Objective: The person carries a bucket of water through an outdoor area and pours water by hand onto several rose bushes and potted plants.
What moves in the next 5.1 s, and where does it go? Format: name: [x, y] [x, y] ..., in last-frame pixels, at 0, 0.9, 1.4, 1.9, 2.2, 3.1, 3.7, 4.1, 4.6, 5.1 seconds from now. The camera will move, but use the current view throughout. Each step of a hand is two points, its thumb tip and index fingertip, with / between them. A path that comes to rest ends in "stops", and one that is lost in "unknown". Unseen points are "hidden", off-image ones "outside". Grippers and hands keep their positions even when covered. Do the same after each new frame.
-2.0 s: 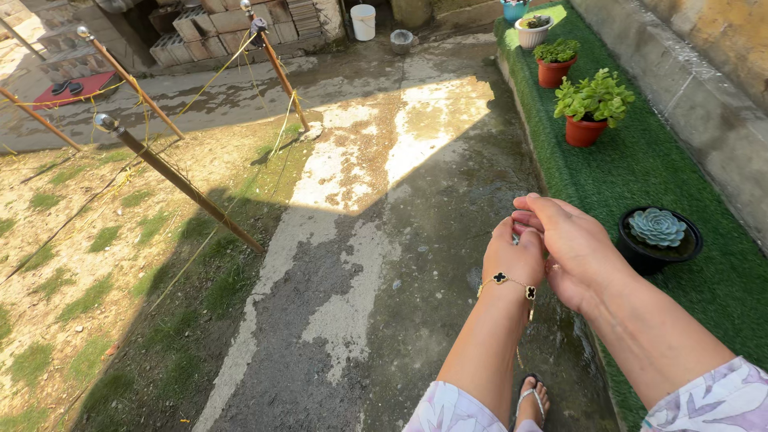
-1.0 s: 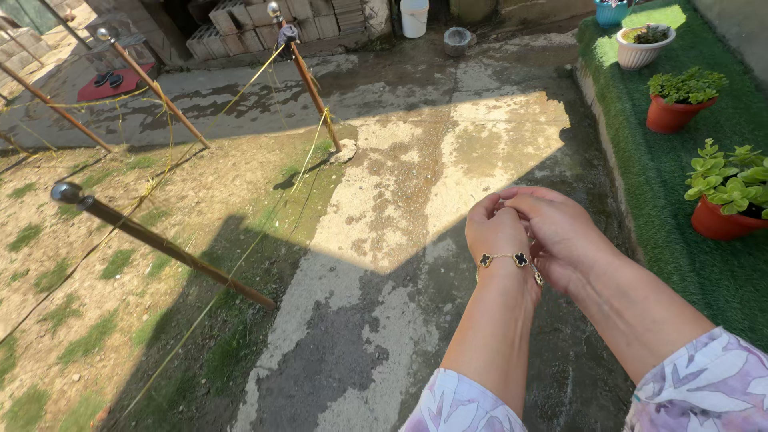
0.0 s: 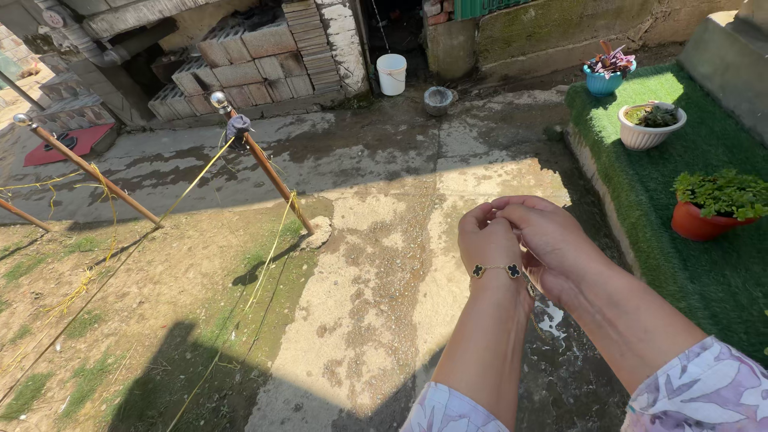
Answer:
left hand: [503, 224]/[493, 204] [483, 83]/[477, 76] [468, 57]/[464, 53] [475, 24]/[470, 23] [470, 17]/[468, 15] outside outside outside outside outside
right hand: [503, 213]/[494, 208] [482, 76]/[479, 74] [467, 53]/[466, 53] [474, 21]/[473, 22] [470, 12]/[470, 13] outside outside outside outside outside

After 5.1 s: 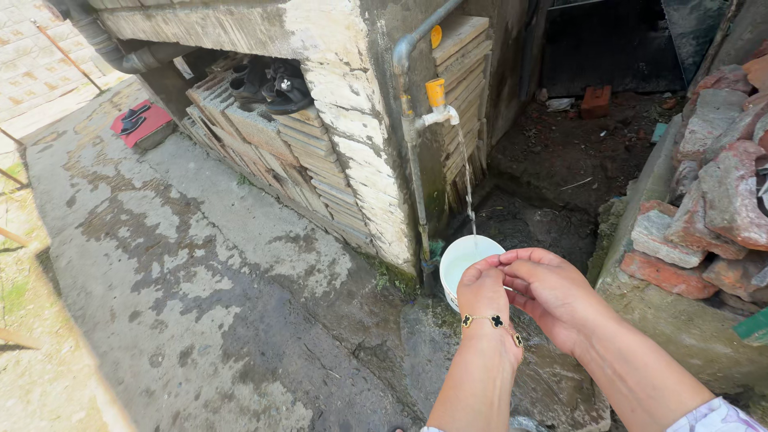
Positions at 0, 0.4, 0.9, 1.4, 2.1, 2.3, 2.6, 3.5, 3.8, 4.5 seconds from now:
yellow tap handle: [436, 92] [436, 92] [436, 92] [436, 92] [446, 101] [449, 119] [451, 118] hidden hidden hidden
left hand: [499, 274]/[501, 256] [452, 231]/[458, 219] [411, 229]/[418, 220] [421, 187]/[426, 182] [443, 154]/[449, 159] [463, 131]/[468, 139] [464, 136]/[471, 138] [472, 156]/[477, 154] [471, 161]/[477, 159] [465, 154]/[471, 152]
right hand: [508, 265]/[504, 259] [459, 224]/[458, 220] [424, 214]/[428, 211] [440, 163]/[446, 158] [449, 93]/[465, 86] [452, 104]/[453, 100] [448, 111]/[446, 105] [453, 113]/[446, 116] [443, 117]/[443, 111] [443, 125]/[434, 105]

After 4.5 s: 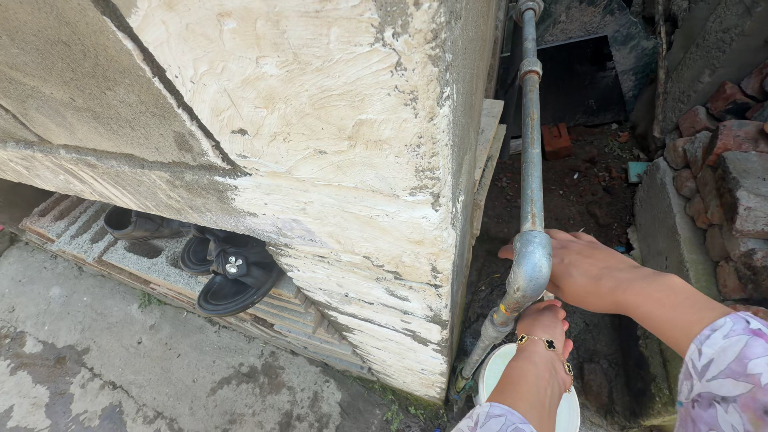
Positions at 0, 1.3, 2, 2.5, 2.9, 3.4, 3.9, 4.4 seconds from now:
left hand: [554, 310]/[558, 303] [566, 355]/[573, 350] outside outside outside outside outside [504, 429]/[484, 418]
right hand: [534, 292]/[500, 251] [534, 278]/[548, 267] [580, 426]/[598, 427] outside outside outside outside [578, 422]/[602, 400]

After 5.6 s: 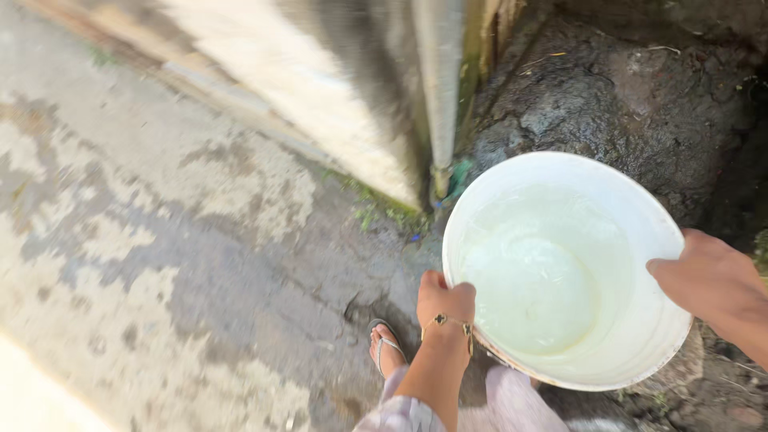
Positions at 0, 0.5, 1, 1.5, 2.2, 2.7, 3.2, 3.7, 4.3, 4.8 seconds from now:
white plastic bucket: [568, 271] outside outside outside outside outside outside outside outside outside
left hand: [462, 293]/[451, 290] outside outside outside outside outside outside outside outside outside
right hand: [659, 268]/[678, 253] [600, 352]/[591, 303] outside outside outside outside outside outside outside outside

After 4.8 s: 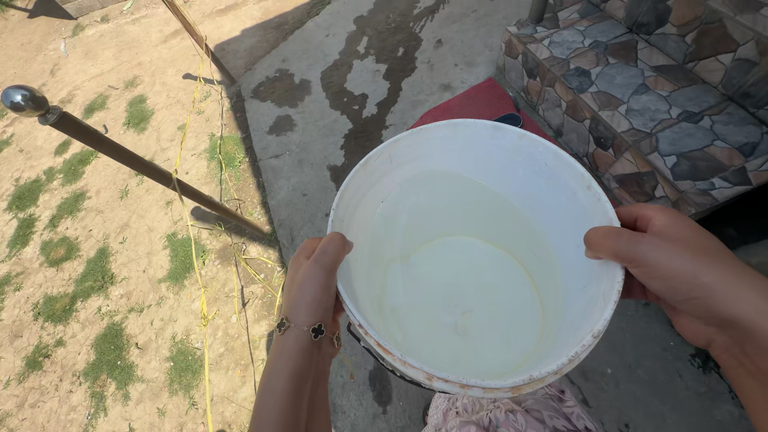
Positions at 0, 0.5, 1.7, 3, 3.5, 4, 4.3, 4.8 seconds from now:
white plastic bucket: [475, 257] [446, 53] outside outside outside outside outside outside
left hand: [344, 240]/[351, 251] [353, 41]/[354, 63] outside outside outside outside outside outside
right hand: [590, 241]/[592, 243] [525, 37]/[534, 48] outside outside outside outside outside outside

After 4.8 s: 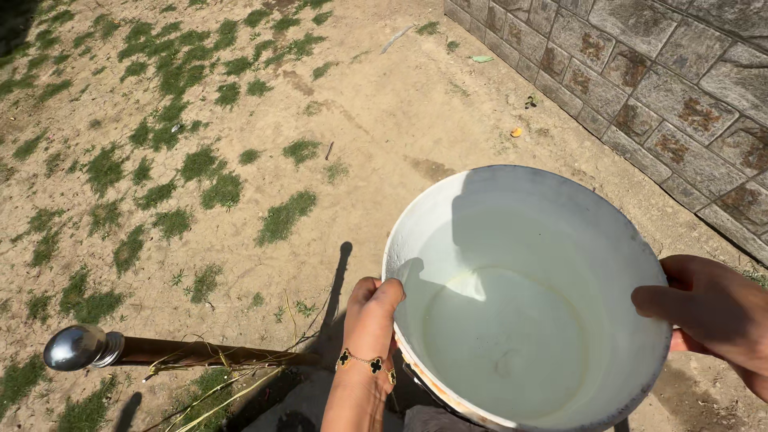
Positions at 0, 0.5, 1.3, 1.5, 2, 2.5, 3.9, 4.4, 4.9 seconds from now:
white plastic bucket: [527, 300] [492, 148] [432, 20] outside outside outside outside outside outside
left hand: [399, 285]/[401, 288] [397, 132]/[397, 142] [368, 17]/[366, 29] outside outside outside outside outside outside
right hand: [640, 298]/[653, 292] [576, 154]/[588, 159] [483, 16]/[495, 24] outside outside outside outside outside outside

